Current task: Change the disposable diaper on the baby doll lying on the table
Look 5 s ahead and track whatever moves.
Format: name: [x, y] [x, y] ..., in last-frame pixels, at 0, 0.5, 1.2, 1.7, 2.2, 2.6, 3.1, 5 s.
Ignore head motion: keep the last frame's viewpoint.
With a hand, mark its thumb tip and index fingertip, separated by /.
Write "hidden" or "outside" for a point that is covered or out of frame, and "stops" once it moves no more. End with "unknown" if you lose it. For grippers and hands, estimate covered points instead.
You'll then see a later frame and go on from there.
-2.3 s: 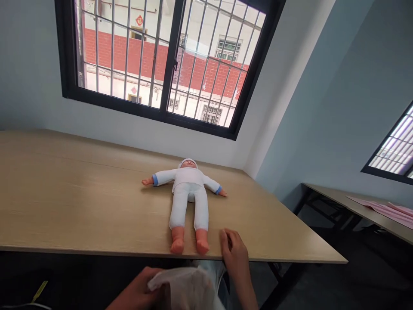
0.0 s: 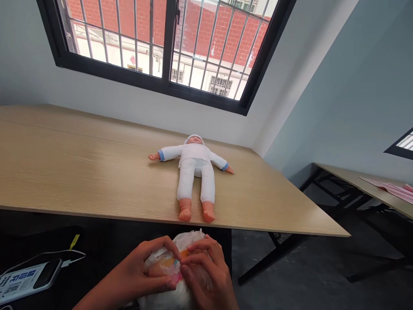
white disposable diaper: [176, 276] [173, 276] [174, 277] [177, 274] [197, 282] [194, 261] [222, 269] [223, 266]
left hand: [181, 280]/[177, 265] [183, 274]/[174, 279] [186, 275]/[175, 279] [183, 270]/[169, 272] unknown
right hand: [185, 268]/[183, 266] [181, 277]/[187, 256] [188, 279]/[192, 255] [198, 268]/[206, 241] [195, 290]/[192, 265] [198, 275]/[204, 258] [249, 262]/[242, 251] unknown

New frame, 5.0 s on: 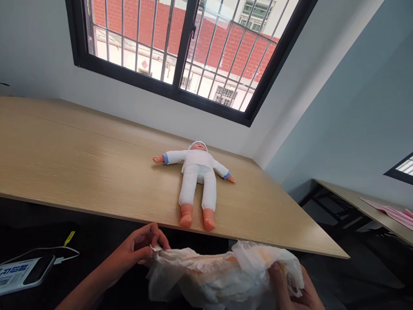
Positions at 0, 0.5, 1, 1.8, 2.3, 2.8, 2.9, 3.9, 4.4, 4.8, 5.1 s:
white disposable diaper: [223, 276] [230, 274] [229, 282] [191, 264] [244, 218] [260, 201] [256, 207] [194, 193] [199, 204] [192, 198] [190, 191]
baby doll in white outfit: [197, 172] [197, 172] [197, 172] [195, 167] [193, 162] [199, 154] [200, 154] [206, 150] [201, 159] [200, 156] [205, 150]
left hand: [160, 248]/[150, 249] [157, 251]/[154, 249] [167, 234]/[164, 234] unknown

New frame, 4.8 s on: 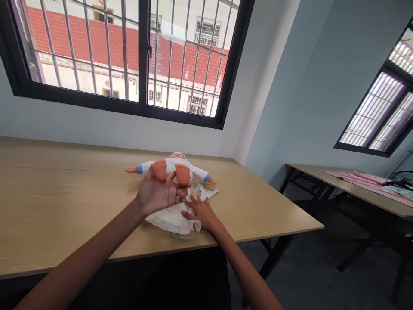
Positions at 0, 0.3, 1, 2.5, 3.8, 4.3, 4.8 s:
white disposable diaper: [177, 215] [175, 208] hidden [177, 212] [182, 176] [179, 180] [181, 180]
baby doll in white outfit: [173, 172] [177, 165] [176, 184] stops
left hand: [165, 164]/[182, 174] [173, 144]/[187, 156] [166, 211]/[184, 212] [156, 199]/[163, 190] [168, 176]/[169, 175] [163, 170]/[163, 177] [169, 171]/[169, 174]

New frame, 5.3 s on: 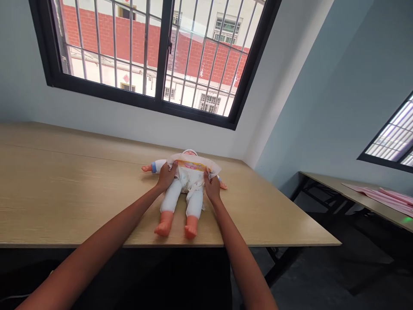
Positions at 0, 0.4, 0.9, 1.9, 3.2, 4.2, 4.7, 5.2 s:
left hand: [178, 162]/[177, 168] [179, 169]/[177, 172] [174, 172]/[168, 173] [209, 186]/[204, 191] [205, 184]/[203, 187] [207, 189]/[202, 190] [209, 188]/[205, 190] [214, 196]/[210, 190]
right hand: [205, 173]/[204, 178] [202, 174]/[204, 180] [203, 179]/[205, 184] [202, 197]/[204, 193] [201, 194]/[206, 192] [215, 174]/[216, 175] [203, 169]/[204, 170] [208, 173]/[210, 173]

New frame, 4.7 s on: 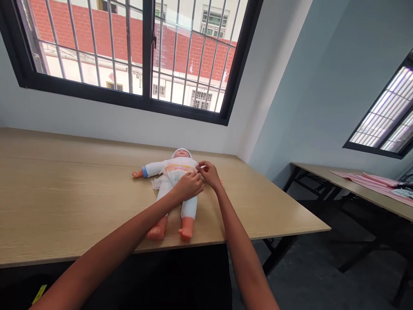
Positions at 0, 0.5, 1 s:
left hand: [203, 186]/[199, 188] [208, 193]/[204, 188] [207, 190]/[205, 192]

